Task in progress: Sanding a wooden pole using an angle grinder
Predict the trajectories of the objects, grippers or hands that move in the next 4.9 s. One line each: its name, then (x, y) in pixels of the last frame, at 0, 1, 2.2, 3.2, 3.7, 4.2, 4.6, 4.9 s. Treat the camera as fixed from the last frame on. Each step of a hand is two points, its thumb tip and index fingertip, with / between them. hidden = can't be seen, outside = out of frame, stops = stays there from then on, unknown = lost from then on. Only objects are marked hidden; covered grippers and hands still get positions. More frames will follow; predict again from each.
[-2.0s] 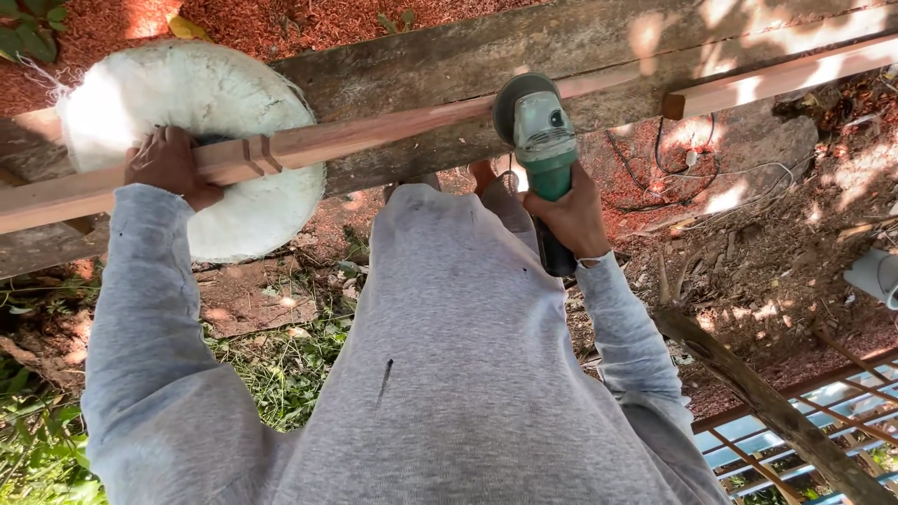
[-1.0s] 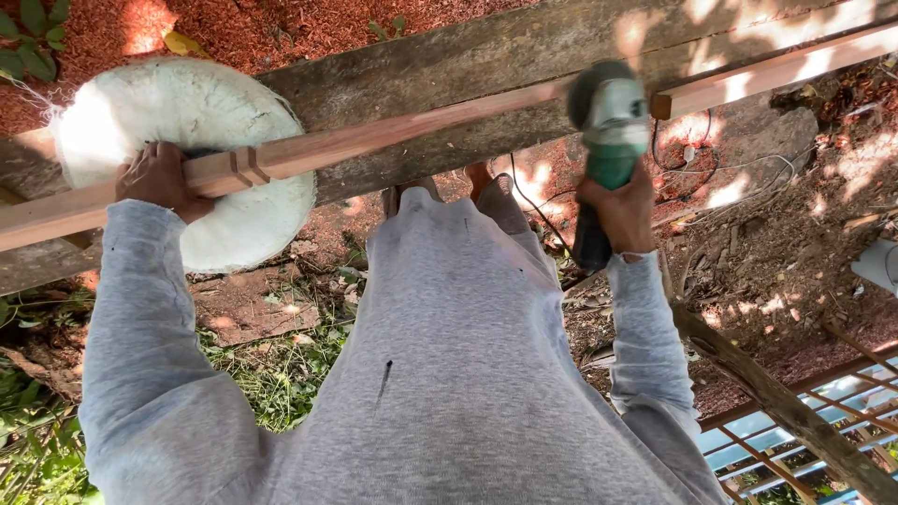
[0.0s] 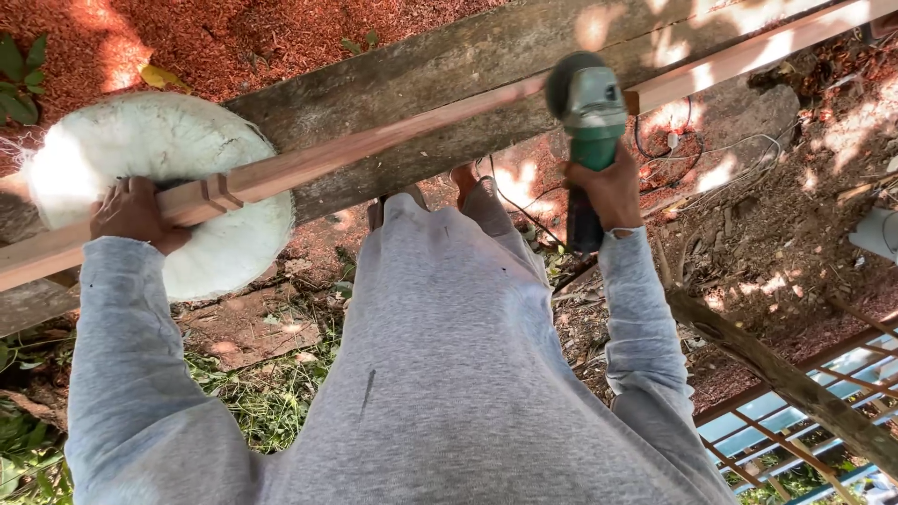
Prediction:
green angle grinder: (593, 133) (516, 167) (582, 148) (532, 159) (592, 142) (557, 160) (506, 170) (543, 165)
left hand: (186, 236)/(148, 193) (175, 236)/(169, 192) (178, 241)/(169, 195) (176, 241)/(172, 196) (179, 244)/(171, 195) (180, 243)/(170, 198) (179, 242)/(166, 202) (180, 242)/(162, 203)
right hand: (559, 167)/(581, 151) (492, 208)/(516, 190) (545, 183)/(572, 172) (510, 194)/(530, 172) (560, 174)/(585, 163) (530, 198)/(555, 184) (491, 210)/(513, 185) (521, 201)/(542, 183)

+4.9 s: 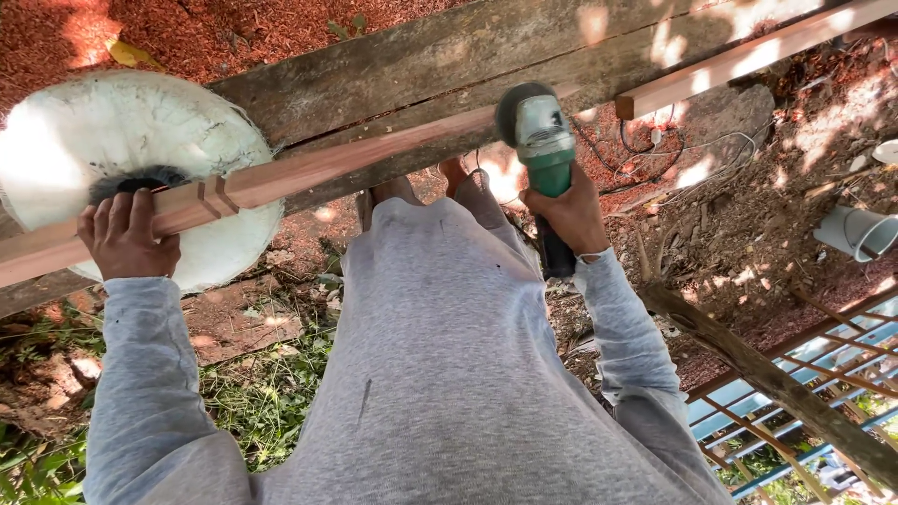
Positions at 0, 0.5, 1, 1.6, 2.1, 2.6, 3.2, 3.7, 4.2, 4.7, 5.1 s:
green angle grinder: (546, 160) (625, 147) (498, 172) (615, 140) (590, 174) (506, 176) (481, 169) (533, 152) (591, 144) (502, 159) (556, 144)
tapered wooden pole with carved grooves: (261, 184) (263, 185) (259, 182) (262, 184) (256, 171) stops
left hand: (165, 232)/(145, 191) (168, 232)/(145, 192) (163, 228)/(142, 193) (166, 228)/(143, 193) (172, 225)/(144, 185) (167, 224)/(147, 177) (158, 222)/(140, 167) stops
right hand: (524, 196)/(544, 179) (585, 175)/(604, 164) (486, 214)/(505, 186) (580, 172)/(599, 160) (553, 200)/(577, 190) (477, 212)/(503, 198) (463, 207)/(486, 183) (507, 187)/(528, 170) (551, 174)/(576, 160) (485, 196)/(506, 172) (528, 180)/(549, 160)

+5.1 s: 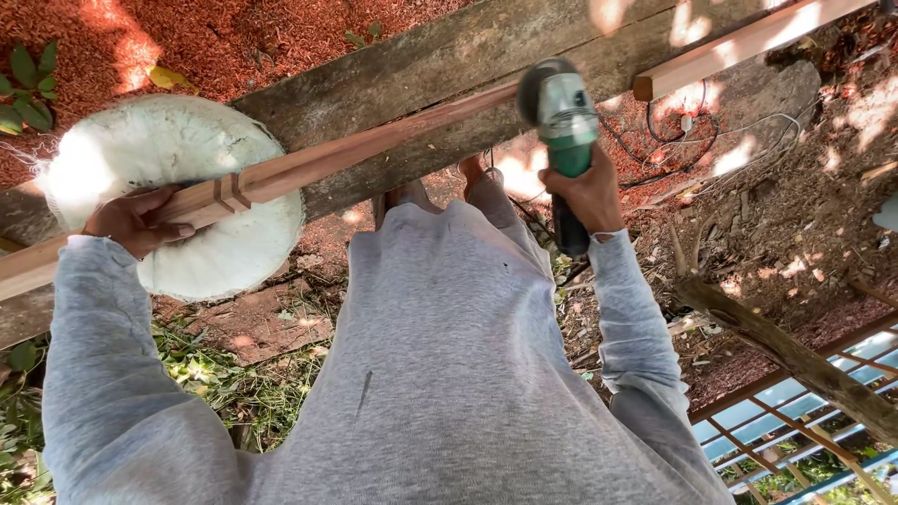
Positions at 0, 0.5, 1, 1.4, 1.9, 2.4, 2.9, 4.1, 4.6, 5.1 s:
green angle grinder: (568, 140) (525, 162) (530, 162) (596, 138) (575, 144) (525, 159) (542, 149) (602, 133) (605, 122) (587, 114)
left hand: (190, 233)/(176, 188) (201, 240)/(185, 195) (209, 239)/(188, 202) (207, 240)/(188, 199) (208, 241)/(187, 201) (212, 239)/(188, 198) (212, 241)/(188, 198) (209, 240)/(188, 201) (185, 225)/(174, 182) (190, 227)/(178, 181)
right hand: (541, 178)/(563, 157) (507, 203)/(532, 176) (511, 200)/(530, 177) (561, 175)/(583, 156) (542, 178)/(570, 164) (508, 195)/(528, 176) (517, 188)/(539, 167) (568, 166)/(590, 149) (566, 147)/(589, 138) (551, 144)/(576, 132)

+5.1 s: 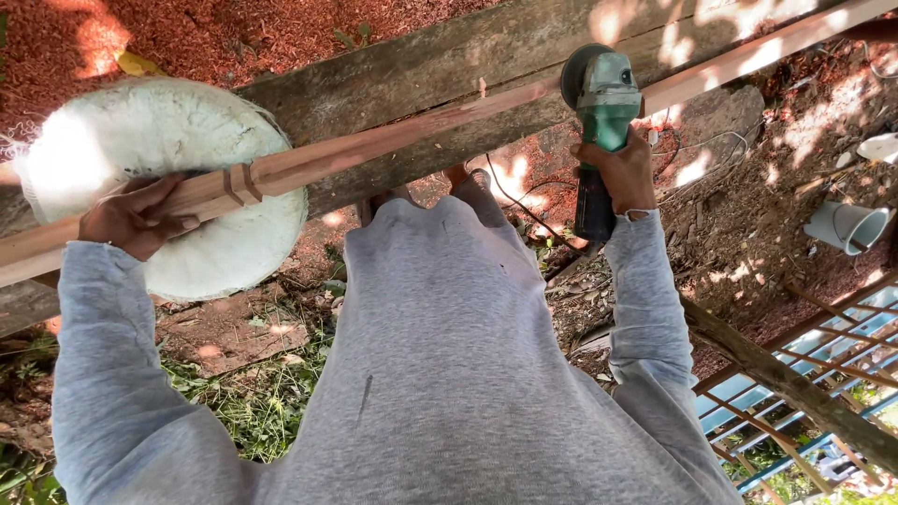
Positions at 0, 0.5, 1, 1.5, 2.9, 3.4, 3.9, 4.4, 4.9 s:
green angle grinder: (606, 122) (541, 143) (557, 145) (656, 131) (582, 161) (613, 159) (518, 178) (549, 164) (646, 149)
tapered wooden pole with carved grooves: (286, 170) (287, 173) (288, 174) (293, 185) stops
left hand: (193, 224)/(180, 175) (197, 226)/(182, 177) (196, 231)/(180, 182) (195, 241)/(184, 194) (189, 242)/(185, 204) (193, 226)/(178, 206) (197, 234)/(174, 205) (198, 238)/(167, 202) (200, 243)/(170, 211)
right hand: (571, 149)/(593, 138) (518, 182)/(539, 158) (534, 180)/(552, 159) (614, 156)/(637, 142) (554, 192)/(573, 177) (574, 191)/(600, 173) (498, 214)/(522, 189) (529, 196)/(550, 172) (604, 174)/(628, 162)

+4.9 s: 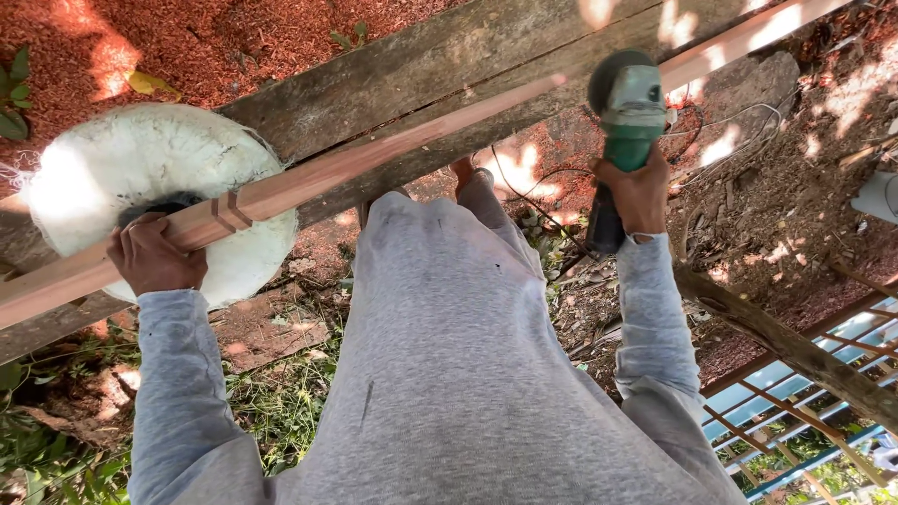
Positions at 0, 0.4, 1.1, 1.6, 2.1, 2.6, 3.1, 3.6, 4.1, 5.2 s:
green angle grinder: (629, 137) (560, 173) (497, 173) (549, 151) (620, 130) (509, 171) (535, 161) (621, 134) (510, 172) (629, 151)
left hand: (192, 255)/(159, 226) (176, 237)/(162, 216) (185, 245)/(163, 215) (190, 246)/(160, 217) (193, 243)/(162, 217) (182, 240)/(166, 220) (183, 239)/(163, 217) (186, 240)/(164, 219) (193, 251)/(162, 219) (202, 244)/(165, 224)
right hand: (585, 166)/(612, 152) (529, 209)/(556, 194) (480, 209)/(504, 181) (526, 185)/(549, 165) (578, 156)/(604, 144) (492, 207)/(515, 181) (514, 196)/(536, 175) (580, 162)/(606, 147) (492, 208)/(516, 185) (587, 178)/(614, 163)

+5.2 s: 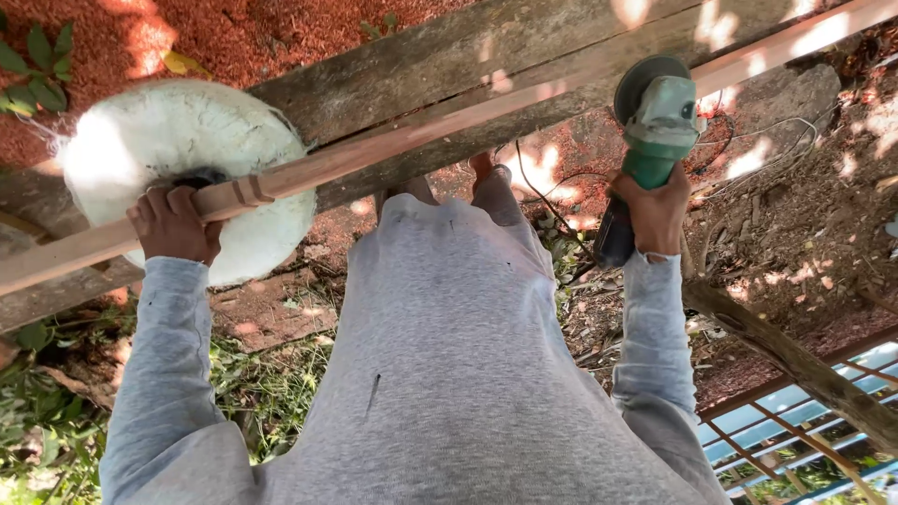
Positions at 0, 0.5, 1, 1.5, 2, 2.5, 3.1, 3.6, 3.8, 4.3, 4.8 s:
green angle grinder: (652, 151) (541, 172) (521, 164) (576, 144) (648, 134) (534, 163) (538, 166) (641, 133) (641, 140) (524, 166) (593, 147)
left hand: (219, 219)/(185, 197) (196, 213)/(189, 191) (203, 223)/(193, 194) (200, 226)/(192, 197) (211, 219)/(192, 186) (200, 215)/(193, 190) stops
right hand: (607, 177)/(636, 164) (511, 206)/(542, 189) (501, 200)/(525, 177) (547, 178)/(573, 161) (603, 157)/(630, 148) (511, 198)/(538, 173) (516, 198)/(540, 173) (600, 162)/(625, 150) (597, 171)/(625, 154) (503, 203)/(530, 178) (563, 179)/(584, 165)

